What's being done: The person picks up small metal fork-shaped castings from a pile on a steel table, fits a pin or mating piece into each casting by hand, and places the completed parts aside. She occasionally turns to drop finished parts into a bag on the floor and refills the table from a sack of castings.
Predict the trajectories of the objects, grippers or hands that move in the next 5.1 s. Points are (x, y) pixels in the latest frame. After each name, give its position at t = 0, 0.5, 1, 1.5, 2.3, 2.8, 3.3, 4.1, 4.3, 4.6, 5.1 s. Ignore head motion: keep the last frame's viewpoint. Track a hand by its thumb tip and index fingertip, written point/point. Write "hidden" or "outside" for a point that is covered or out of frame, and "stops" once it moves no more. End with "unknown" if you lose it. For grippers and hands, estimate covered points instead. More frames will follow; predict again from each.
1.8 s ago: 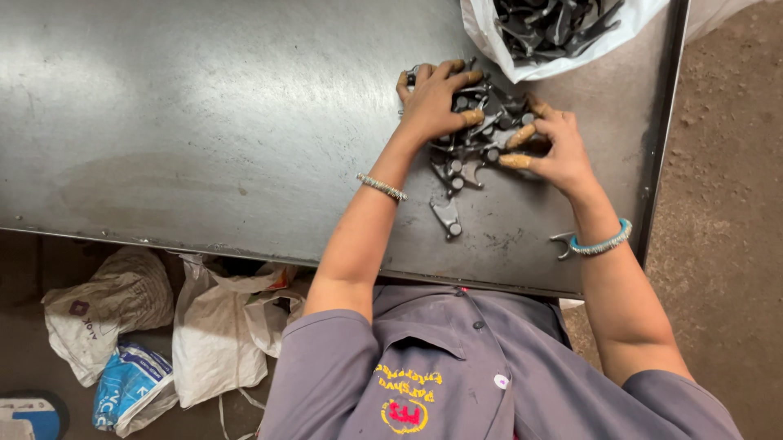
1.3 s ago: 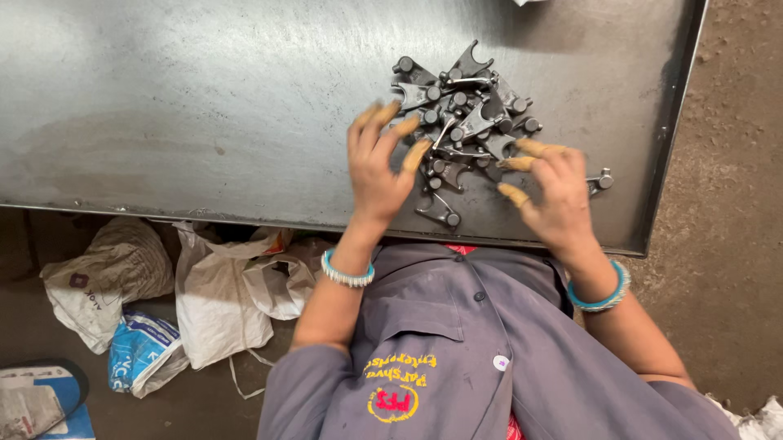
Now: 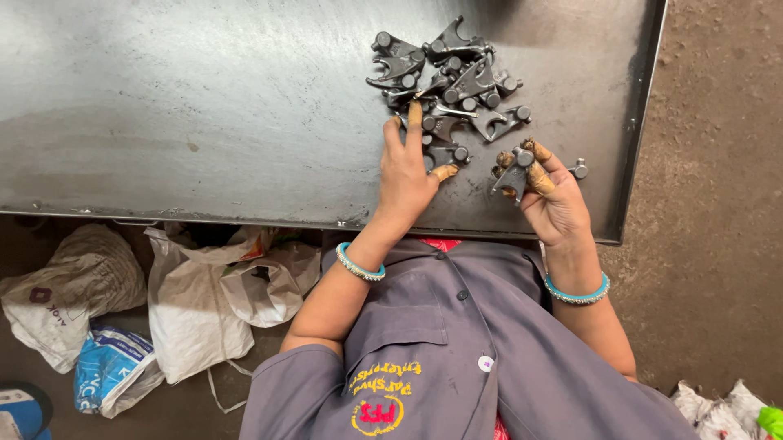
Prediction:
dark metal fork casting: (511, 175) (482, 183) (248, 181) (151, 250) hidden hidden hidden hidden hidden hidden hidden
dark metal fork casting: (499, 122) (499, 122) (516, 120) (516, 128) (498, 175) (482, 185) (484, 172) (418, 165) (423, 167) (422, 168) (454, 184)
dark metal fork casting: hidden hidden hidden hidden (492, 124) (492, 124) (492, 124) (515, 161) (512, 189) (512, 189) (515, 174)
left hand: (452, 168)/(414, 101) (472, 195)/(468, 182) (247, 199)/(239, 199) (148, 255)/(139, 258) (452, 169)/(453, 152) (455, 175)/(461, 168) (451, 169)/(458, 166) (454, 178)/(422, 124) (454, 185)/(420, 116) (451, 183)/(422, 119) (477, 202)/(467, 159)
right hand: (535, 167)/(528, 146) (499, 182)/(501, 155) (519, 146)/(527, 110) (520, 144)/(530, 128) (513, 190)/(542, 163) (502, 194)/(508, 166) (507, 179)/(498, 165) (497, 158)/(513, 139) (532, 168)/(547, 147) (525, 201)/(523, 170) (518, 194)/(556, 163)

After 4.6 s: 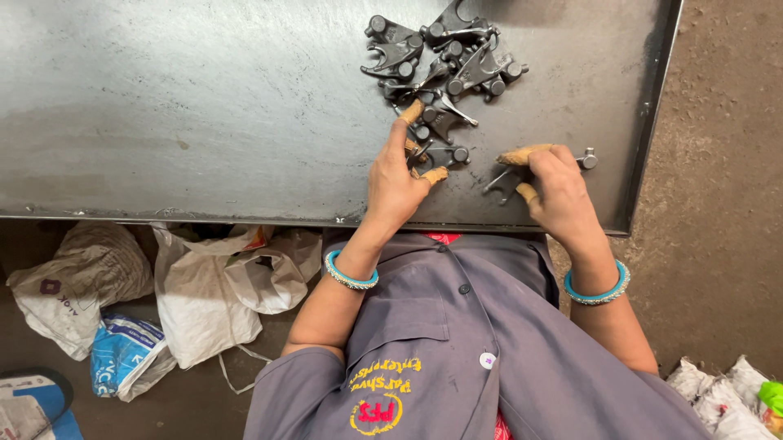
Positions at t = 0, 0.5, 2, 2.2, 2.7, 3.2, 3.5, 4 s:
dark metal fork casting: (416, 159) (449, 174) (445, 203) (442, 206) (445, 207) (447, 203) (446, 203) (432, 203)
dark metal fork casting: (509, 177) (512, 162) (453, 196) (451, 198) (453, 199) (455, 193) (454, 194) (439, 198)
dark metal fork casting: (445, 155) (445, 155) (445, 155) (445, 155) (445, 155) (445, 155) (445, 155) (482, 171)
dark metal fork casting: (440, 121) hidden (480, 152) (488, 154) (526, 158) (527, 161) (483, 193) (447, 187)
left hand: (447, 173)/(414, 108) (473, 191)/(462, 148) (433, 168)/(470, 184) (434, 177)/(464, 184) (435, 186)/(471, 185) (437, 185)/(479, 175) (437, 177)/(479, 170) (412, 173)/(449, 168)
right hand: (522, 189)/(519, 158) (515, 182)/(553, 150) (500, 168)/(506, 153) (484, 164)/(489, 138) (550, 151)/(555, 128) (549, 155)/(547, 132) (500, 179)/(506, 155) (483, 185)/(497, 157)

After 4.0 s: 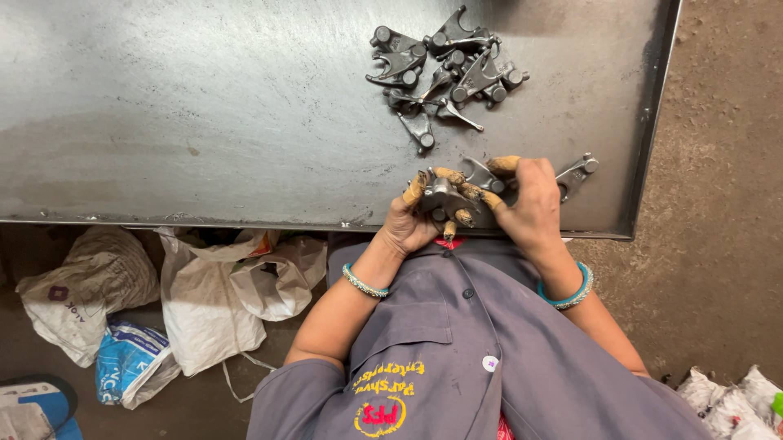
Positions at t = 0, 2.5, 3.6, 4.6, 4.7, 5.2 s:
dark metal fork casting: hidden hidden (530, 185) (426, 205) (373, 201) (119, 273)
dark metal fork casting: hidden hidden (493, 168) (493, 168) (485, 179) (508, 177)
left hand: (416, 180)/(453, 175) outside (447, 180)/(410, 100) (413, 196)/(416, 191) (353, 197)/(353, 188) (105, 296)/(102, 298)
right hand: (486, 192)/(499, 163) outside (530, 203)/(558, 192) (468, 217)/(495, 190) (478, 201)/(505, 175) (497, 200)/(514, 186)

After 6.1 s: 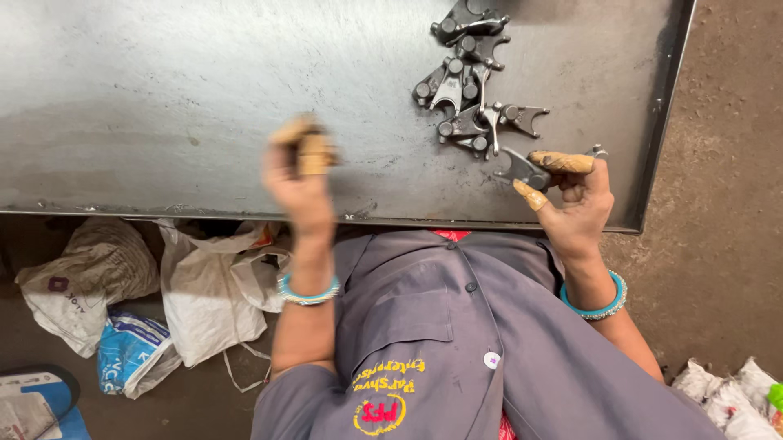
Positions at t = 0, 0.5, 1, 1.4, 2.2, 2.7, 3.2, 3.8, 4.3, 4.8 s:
dark metal fork casting: (524, 170) (498, 180) (504, 181) (472, 170) (486, 182) (495, 170) (486, 174) (464, 169) (438, 180) (443, 189)
dark metal fork casting: (524, 119) (524, 119) (524, 119) (523, 117) (526, 163) (540, 161) (546, 160) (452, 199) (426, 219) (434, 225)
dark metal fork casting: (461, 125) (461, 125) (461, 125) (461, 125) (461, 125) (461, 125) (461, 125) (502, 131) (536, 132) (540, 148)
left hand: (314, 142)/(310, 128) (473, 163)/(479, 158) (477, 167)/(478, 170) (439, 147)/(452, 154) (441, 153)/(453, 156) (507, 219)/(502, 182) (477, 192)/(478, 163) (436, 167)/(448, 166) (432, 164)/(458, 153) (431, 160)/(471, 172)
right hand: (519, 185)/(555, 162) (519, 182)/(525, 165) (527, 162)/(504, 175) (532, 142)/(545, 120) (555, 172)/(568, 131) (562, 160)/(566, 122) (574, 155)/(563, 149) (520, 135)/(531, 124) (518, 139)/(541, 116) (564, 132)/(551, 114)

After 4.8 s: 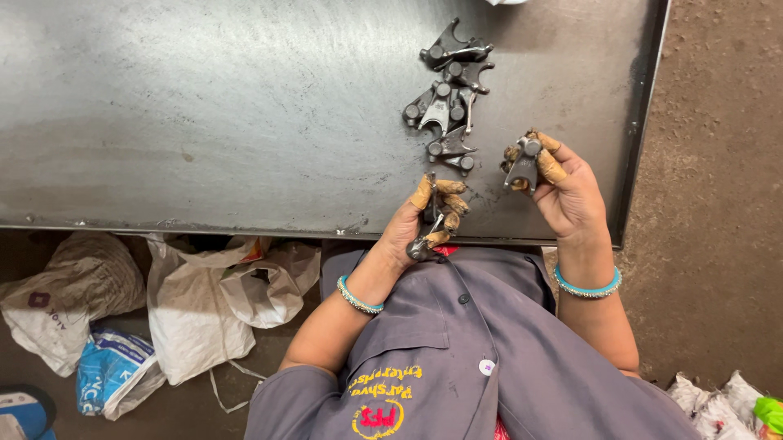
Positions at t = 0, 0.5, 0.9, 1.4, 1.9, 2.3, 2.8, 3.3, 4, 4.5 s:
dark metal fork casting: (433, 205) (425, 203) (423, 204) (419, 202) (419, 201) (420, 174) hidden hidden hidden hidden
dark metal fork casting: (426, 240) (418, 243) (417, 243) (414, 241) (415, 241) (422, 216) hidden hidden hidden hidden
dark metal fork casting: (524, 166) (456, 213) (454, 215) (449, 212) (450, 211) (451, 171) hidden hidden hidden hidden
dark metal fork casting: (459, 163) (459, 161) (483, 181) (491, 181) (501, 181) (501, 179) (510, 178) (506, 180) (378, 206) (162, 282)
left hand: (422, 178)/(460, 189) (417, 181)/(454, 202) (407, 179)/(449, 203) (405, 180)/(443, 195) (403, 178)/(441, 195) (393, 144)/(443, 161) unknown
right hand: (545, 152)/(533, 135) (466, 178)/(476, 156) (492, 201)/(515, 163) (493, 192)/(517, 168) (504, 194)/(532, 168) (507, 193)/(534, 169) (513, 192)/(534, 171) (510, 194)/(530, 172) (418, 206)/(433, 171) (452, 186)/(457, 157)

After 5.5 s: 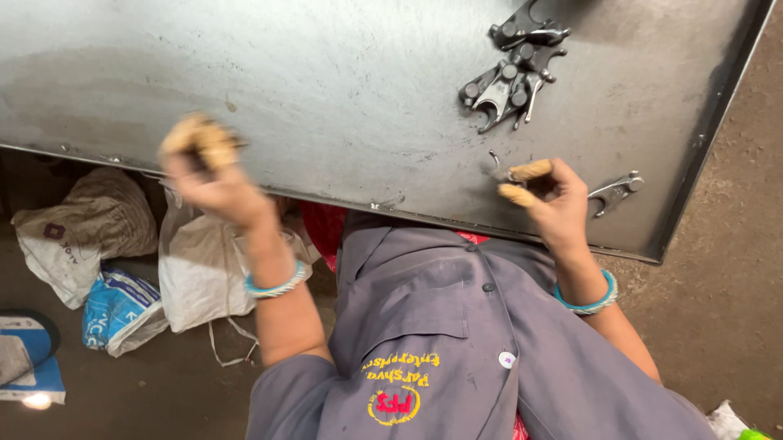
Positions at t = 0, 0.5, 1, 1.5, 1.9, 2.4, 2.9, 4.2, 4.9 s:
dark metal fork casting: (505, 175) (526, 171) (526, 178) (452, 173) hidden hidden hidden (464, 198) (440, 185)
dark metal fork casting: (532, 97) (532, 97) (532, 97) (527, 100) (524, 137) (546, 155) (556, 172) (475, 186) (451, 173)
shiny silver fork casting: (497, 92) (497, 92) (497, 92) (497, 92) (497, 92) (491, 102) (508, 129) (525, 145) (522, 186)
dark metal fork casting: (477, 87) (477, 87) (477, 87) (477, 87) (477, 87) (474, 99) (491, 125) (505, 140) (505, 140)
dark metal fork casting: (515, 103) (515, 103) (515, 103) (515, 103) (515, 103) (515, 108) (532, 139) (542, 150) (542, 150)
left hand: (209, 134)/(200, 131) (499, 174)/(502, 149) (495, 174)/(496, 165) (466, 125)/(477, 124) (507, 128)/(473, 66) (500, 147)/(474, 74) (512, 173)/(494, 102) (469, 154)/(496, 164) (448, 146)/(463, 144)
right hand: (505, 185)/(519, 171) (559, 165)/(540, 169) (559, 162)/(530, 162) (542, 122)/(550, 84) (527, 159)/(548, 119) (525, 171)/(572, 142) (547, 184)/(593, 171) (544, 168)/(565, 145) (511, 206)/(538, 179)

